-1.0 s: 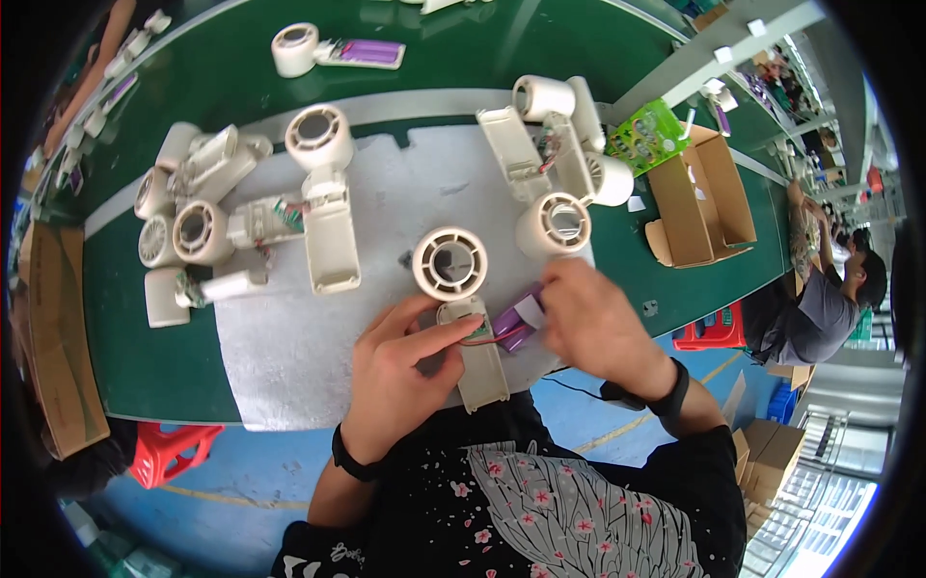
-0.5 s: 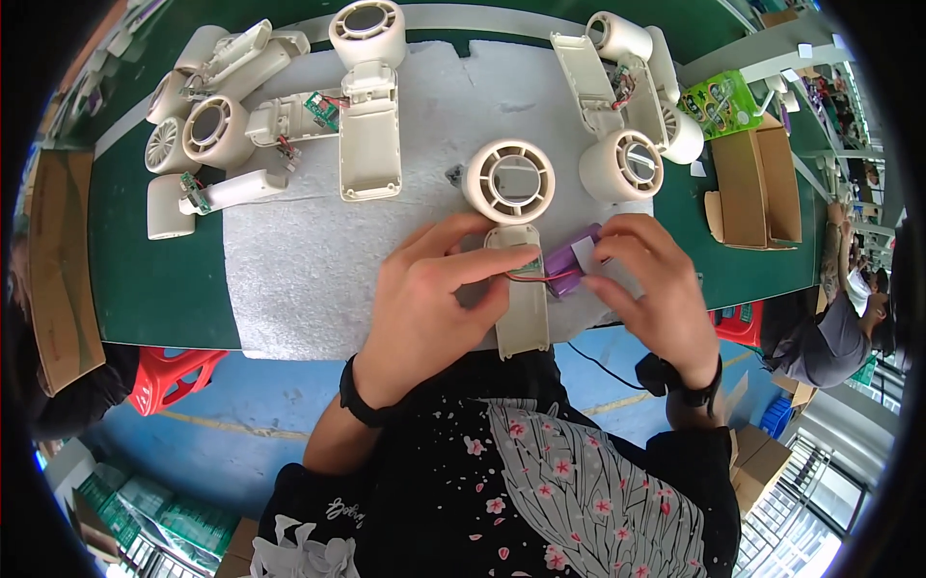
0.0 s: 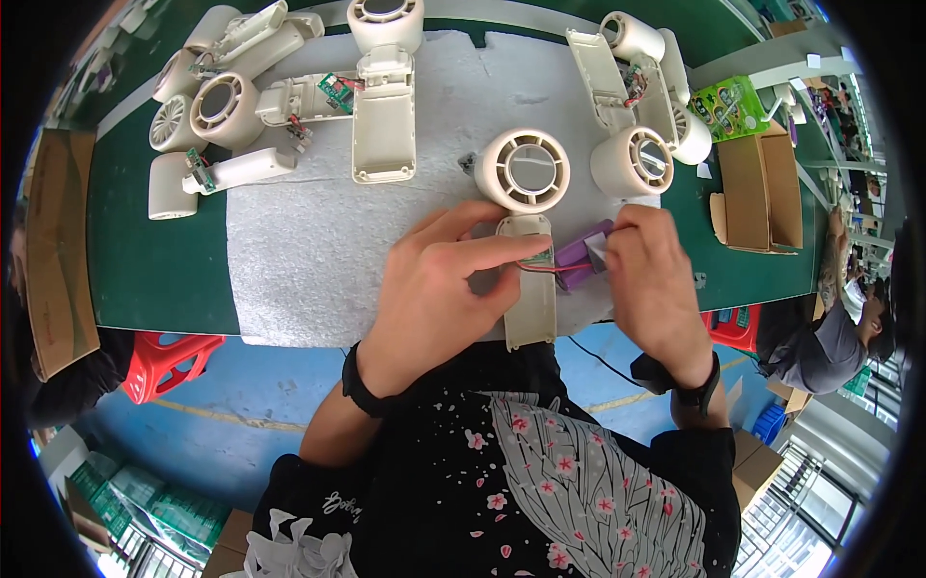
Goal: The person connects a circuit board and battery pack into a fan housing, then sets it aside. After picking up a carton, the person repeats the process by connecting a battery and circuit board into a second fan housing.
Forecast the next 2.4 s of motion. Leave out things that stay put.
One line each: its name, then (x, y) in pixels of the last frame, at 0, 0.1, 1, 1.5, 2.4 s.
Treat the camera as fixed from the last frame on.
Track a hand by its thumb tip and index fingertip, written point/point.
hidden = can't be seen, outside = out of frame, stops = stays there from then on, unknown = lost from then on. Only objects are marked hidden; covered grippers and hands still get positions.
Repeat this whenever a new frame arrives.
purple battery pack with wires: (583, 256) (587, 263) (599, 305) (600, 328) (544, 322)
small white adhesive backing paper: (596, 250) (619, 245) hidden hidden hidden
left hand: (502, 265)/(542, 238) (503, 266)/(542, 238) (512, 263)/(545, 235) (518, 275)/(546, 241) (508, 269)/(543, 238)
right hand: (616, 254)/(622, 245) (640, 244)/(645, 237) (592, 323)/(576, 274) (626, 388)/(565, 264) (551, 370)/(541, 281)

